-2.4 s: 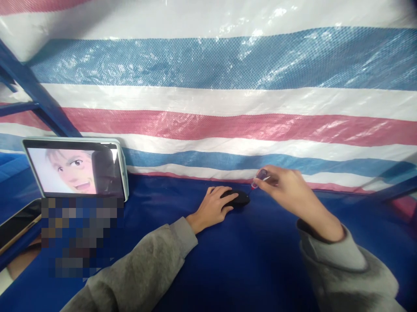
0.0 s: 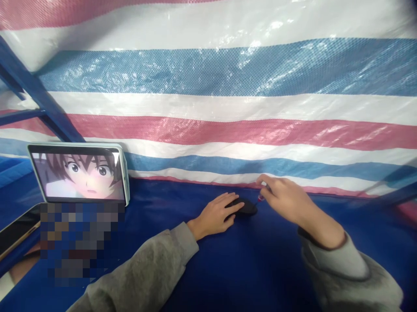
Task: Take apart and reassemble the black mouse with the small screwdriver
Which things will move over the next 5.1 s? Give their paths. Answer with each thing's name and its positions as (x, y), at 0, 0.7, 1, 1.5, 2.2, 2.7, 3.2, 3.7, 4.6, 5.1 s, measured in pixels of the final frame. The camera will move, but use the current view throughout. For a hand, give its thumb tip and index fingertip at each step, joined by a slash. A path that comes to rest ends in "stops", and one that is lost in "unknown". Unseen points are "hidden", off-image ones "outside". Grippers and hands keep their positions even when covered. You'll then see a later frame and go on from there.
right hand: (264, 187)/(258, 188) (262, 187)/(258, 187) (259, 184)/(257, 187) (263, 187)/(260, 188) (261, 185)/(257, 188) (255, 186)/(255, 190) (252, 185)/(255, 187) (256, 185)/(260, 191) (258, 185)/(255, 183) (255, 183)/(260, 192)

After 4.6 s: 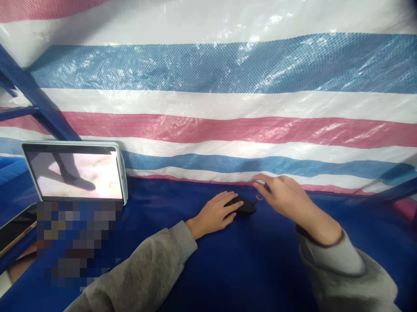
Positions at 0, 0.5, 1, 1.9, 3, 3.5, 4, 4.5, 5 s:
right hand: (256, 183)/(253, 182) (253, 181)/(258, 191) (259, 183)/(259, 187) (253, 181)/(258, 188) (255, 181)/(255, 182) (260, 186)/(254, 181) (257, 184)/(254, 181) (256, 183)/(260, 190) (260, 184)/(259, 189)

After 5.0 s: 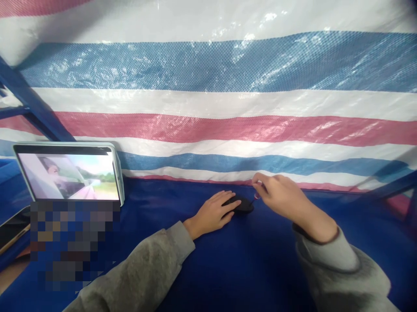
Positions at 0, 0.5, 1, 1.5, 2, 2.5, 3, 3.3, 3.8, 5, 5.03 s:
right hand: (257, 184)/(256, 188) (248, 184)/(252, 187) (248, 182)/(255, 188) (259, 186)/(252, 187) (259, 185)/(253, 186) (253, 184)/(250, 185) (248, 183)/(250, 184) (253, 183)/(255, 188) (257, 184)/(253, 187) (251, 184)/(252, 186) (253, 184)/(252, 185)

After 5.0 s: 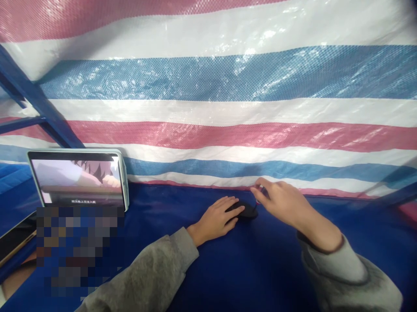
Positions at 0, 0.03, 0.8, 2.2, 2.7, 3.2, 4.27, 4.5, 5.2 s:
small screwdriver with red and clear handle: (258, 199) (258, 199) (258, 200) (258, 200) (269, 193) (262, 228) (249, 235) stops
left hand: (237, 219)/(245, 209) (237, 219)/(245, 209) (237, 220)/(245, 209) (237, 219)/(245, 209) (236, 223)/(245, 207) (231, 209)/(237, 199) (232, 206)/(236, 200) (229, 207)/(234, 205) (229, 204)/(232, 205)
right hand: (256, 190)/(256, 191) (257, 190)/(256, 191) (255, 189)/(255, 190) (252, 191)/(253, 193) (265, 187)/(268, 188) (257, 204)/(254, 204) (241, 218)/(239, 201) stops

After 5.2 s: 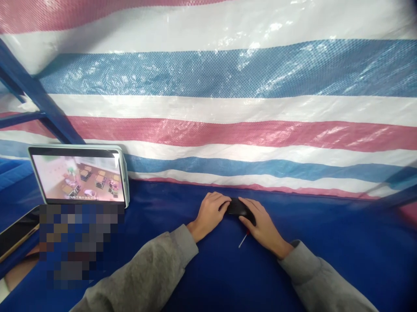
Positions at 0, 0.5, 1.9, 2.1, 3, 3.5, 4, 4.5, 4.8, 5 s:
small screwdriver with red and clear handle: (248, 232) (248, 232) (248, 232) (248, 232) (248, 232) (248, 232) (248, 232) (250, 231) (256, 232) (265, 181)
left hand: (229, 202)/(232, 202) (229, 202)/(232, 203) (229, 201)/(229, 200) (229, 201)/(230, 200) (227, 205)/(235, 204) (235, 217)/(241, 203) (231, 200)/(235, 195) (240, 215)/(241, 200) stops
right hand: (240, 216)/(239, 199) (240, 215)/(239, 199) (241, 215)/(239, 199) (240, 215)/(239, 199) (241, 215)/(239, 199) (240, 216)/(239, 199) (247, 209)/(246, 199) (255, 206)/(254, 204) (255, 207)/(253, 205) (269, 168)/(270, 169)

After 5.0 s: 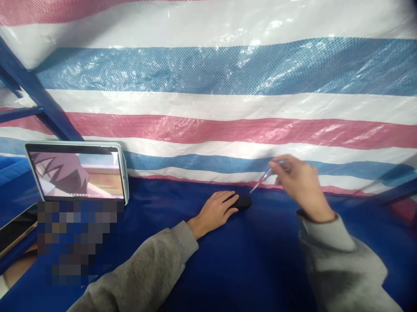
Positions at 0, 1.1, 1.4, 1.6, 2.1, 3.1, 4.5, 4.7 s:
small screwdriver with red and clear handle: (264, 178) (257, 190) (257, 191) (256, 192) (258, 192) (257, 194) stops
right hand: (269, 165)/(269, 166) (259, 176)/(262, 185) (255, 180)/(253, 180) (256, 180)/(251, 176) (259, 182)/(254, 188) (262, 185)/(245, 174) (254, 180)/(243, 172) (254, 180)/(242, 173)

